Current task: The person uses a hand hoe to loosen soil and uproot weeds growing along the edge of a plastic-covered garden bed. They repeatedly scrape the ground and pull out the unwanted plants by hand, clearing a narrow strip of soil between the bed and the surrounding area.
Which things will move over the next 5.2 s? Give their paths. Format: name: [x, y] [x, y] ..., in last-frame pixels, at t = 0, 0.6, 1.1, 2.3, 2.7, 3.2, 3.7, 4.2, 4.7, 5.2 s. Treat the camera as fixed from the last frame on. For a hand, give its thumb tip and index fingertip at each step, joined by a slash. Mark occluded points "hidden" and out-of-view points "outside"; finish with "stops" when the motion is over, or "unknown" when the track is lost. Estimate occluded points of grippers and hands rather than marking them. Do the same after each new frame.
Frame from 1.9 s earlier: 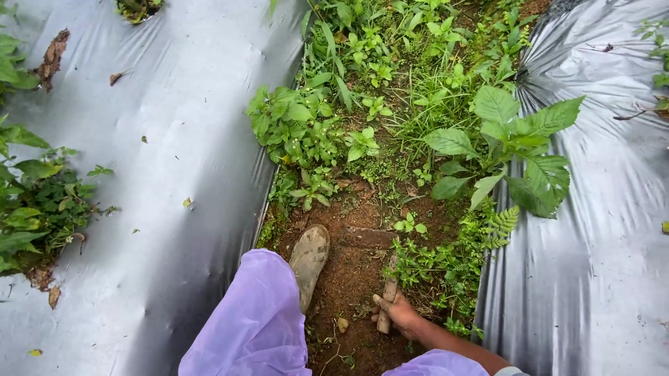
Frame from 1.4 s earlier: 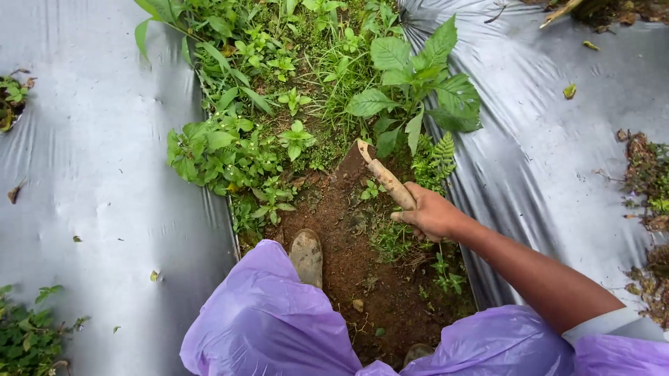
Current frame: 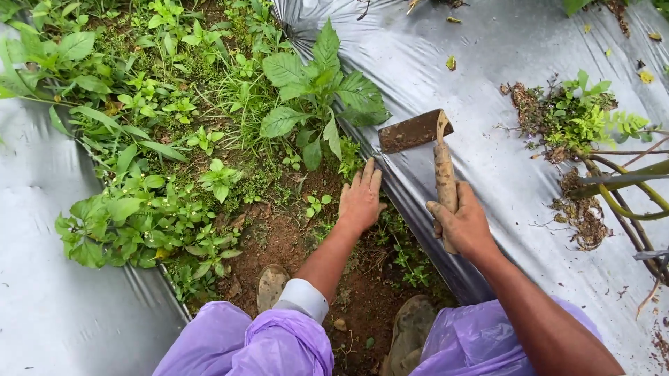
hand hoe with wooden handle: [443, 162] [390, 171] [395, 183] [406, 186] [402, 189] [419, 175] [402, 190] [398, 190] [396, 188] [402, 202]
bunch of small leafy weeds: [385, 221] [367, 208] [372, 223] [373, 219] [372, 223] [368, 228] [370, 228] [367, 228] [380, 240] [389, 245]
left hand: [384, 209]/[376, 173] [365, 197]/[357, 195] [364, 215]/[364, 217] [378, 203]/[379, 198] [373, 215]/[378, 211] [395, 204]/[383, 188] [378, 220]/[385, 211] [370, 223]/[374, 221] [389, 222]/[373, 213] [386, 241]/[380, 239]
right hand: [431, 204]/[438, 192] [391, 215]/[405, 203] [399, 227]/[412, 218] [419, 231]/[431, 218] [414, 234]/[426, 221] [425, 229]/[440, 216] [413, 237]/[423, 222] [408, 240]/[418, 227] [409, 239]/[421, 228] [416, 249]/[426, 239]

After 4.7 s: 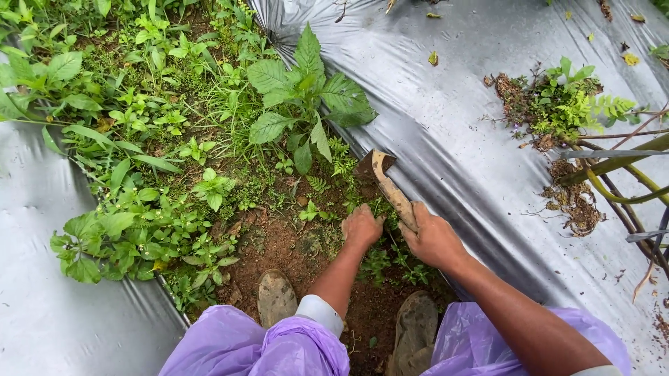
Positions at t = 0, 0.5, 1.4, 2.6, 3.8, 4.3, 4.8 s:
hand hoe with wooden handle: [386, 185] [393, 198] [412, 211] [392, 208] [391, 239] [383, 243] [450, 197]
bunch of small leafy weeds: [374, 238] [384, 242] [385, 253] [373, 273] [361, 290] [343, 275] [356, 264]
left hand: [384, 220]/[367, 211] [382, 239]/[377, 236] [387, 249]/[375, 237] [376, 267]/[372, 257] [364, 268]/[362, 267] [333, 269]/[329, 258] [348, 263]/[349, 239]
right hand: [401, 234]/[413, 223] [408, 245]/[418, 234] [432, 259]/[439, 242] [404, 254]/[415, 241] [409, 280]/[418, 264] [403, 281]/[410, 264] [454, 251]/[464, 221]

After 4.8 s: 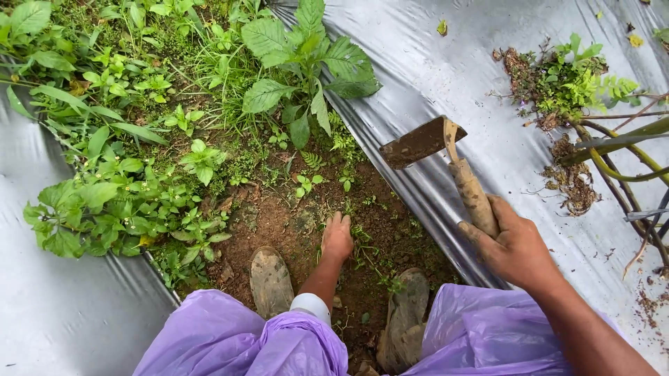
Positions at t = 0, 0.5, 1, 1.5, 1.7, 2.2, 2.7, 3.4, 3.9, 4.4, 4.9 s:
hand hoe with wooden handle: [461, 172] [471, 161] [471, 159] [466, 164] [467, 167] [475, 167] [485, 173] [435, 115] [394, 81] [339, 65] [321, 89]
large broad-leaved weed: [305, 66] [305, 66] [305, 66] [305, 66] [305, 66] [305, 66] [305, 66] [305, 66] [257, 68] [248, 123] [249, 128]
bunch of small leafy weeds: [353, 242] [327, 202] [346, 217] [350, 225] [349, 226] [348, 223] [358, 248] [312, 194] [268, 120] [245, 164] [244, 170]
left hand: [346, 241]/[347, 218] [317, 201]/[315, 177] [370, 210]/[364, 194] [385, 210]/[365, 195] [374, 213]/[370, 194] [389, 206]/[390, 182] [410, 239]/[408, 218] [358, 179]/[366, 142] [298, 124]/[299, 101] [290, 150]/[288, 129] [292, 152]/[291, 138]
right hand: [464, 227]/[474, 198] [468, 218]/[480, 192] [470, 218]/[483, 190] [472, 221]/[481, 193] [473, 223]/[485, 195] [477, 226]/[489, 198] [481, 232]/[495, 202] [422, 172]/[438, 154] [379, 134]/[394, 126] [333, 116]/[348, 104] [323, 125]/[340, 119]

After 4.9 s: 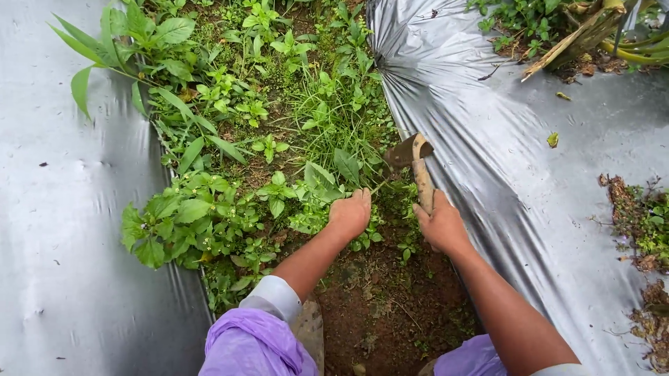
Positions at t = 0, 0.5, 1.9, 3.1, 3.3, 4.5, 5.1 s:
hand hoe with wooden handle: [420, 170] [417, 163] [449, 190] [460, 206] [441, 226] [441, 260] [428, 295]
large broad-leaved weed: [332, 180] [326, 197] [311, 225] stops
left hand: [363, 212]/[364, 196] [359, 221]/[361, 210] [412, 214]/[408, 208] [407, 221]/[408, 220] [400, 227]/[398, 227] [376, 235]/[377, 232] [354, 262]/[356, 257]
right hand: [413, 205]/[430, 202] [411, 208]/[423, 204] [451, 237]/[465, 225] [456, 253]/[468, 249] [441, 268]/[454, 263] [415, 282]/[426, 287] [409, 311]/[419, 312]

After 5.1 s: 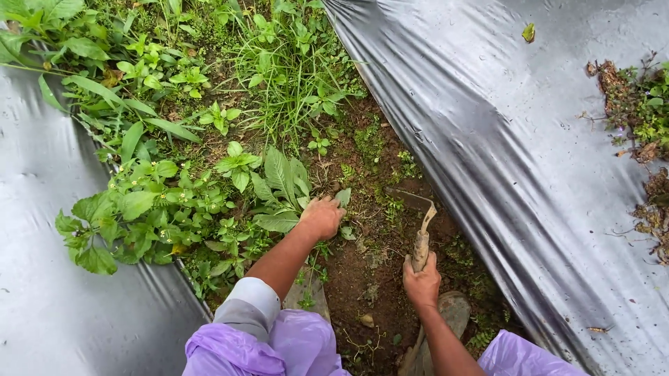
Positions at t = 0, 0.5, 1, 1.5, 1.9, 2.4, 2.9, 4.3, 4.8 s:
hand hoe with wooden handle: [422, 234] [428, 231] [407, 175] [440, 254] [361, 265] [386, 252] [397, 232] [357, 250] [373, 248]
large broad-leaved weed: [284, 193] [284, 203] [279, 206] [296, 209] [288, 214] [268, 242] [264, 255] [263, 263] [272, 261]
left hand: [340, 218]/[342, 213] [326, 270]/[341, 224] [311, 246]/[333, 230] [321, 250]/[351, 246] [317, 252]/[342, 241] [301, 269]/[330, 247] [290, 284]/[309, 266] [286, 292]/[296, 272] [304, 277]/[307, 276]
right hand: [405, 254]/[416, 253] [411, 251]/[422, 250] [393, 210]/[403, 208] [407, 270]/[421, 264] [353, 302]/[356, 288] [360, 271]/[361, 270] [370, 246]/[377, 241] [349, 282]/[353, 276] [359, 281]/[366, 277]

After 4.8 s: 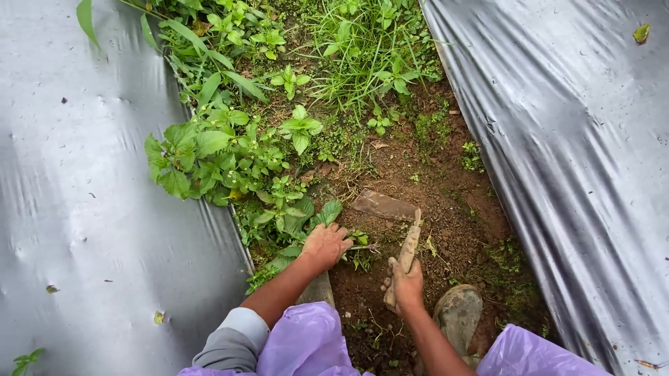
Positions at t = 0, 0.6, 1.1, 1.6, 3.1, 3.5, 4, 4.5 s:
hand hoe with wooden handle: [413, 233] [417, 215] [402, 194] [403, 208] [385, 155] [368, 161] [364, 159] [367, 145]
large broad-leaved weed: [314, 225] [292, 211] [288, 223] [289, 225] [284, 225] [286, 226] [284, 226] [287, 231]
left hand: [340, 246]/[342, 247] [321, 222]/[321, 220] [309, 242]/[316, 227] [307, 237]/[315, 225] [303, 236]/[309, 228] stops
right hand: [393, 261]/[399, 259] [389, 229]/[402, 230] [376, 213]/[385, 212] [382, 229]/[399, 229] [366, 184]/[377, 182] [354, 192]/[363, 188] [358, 193]/[365, 190] [359, 175]/[366, 171]

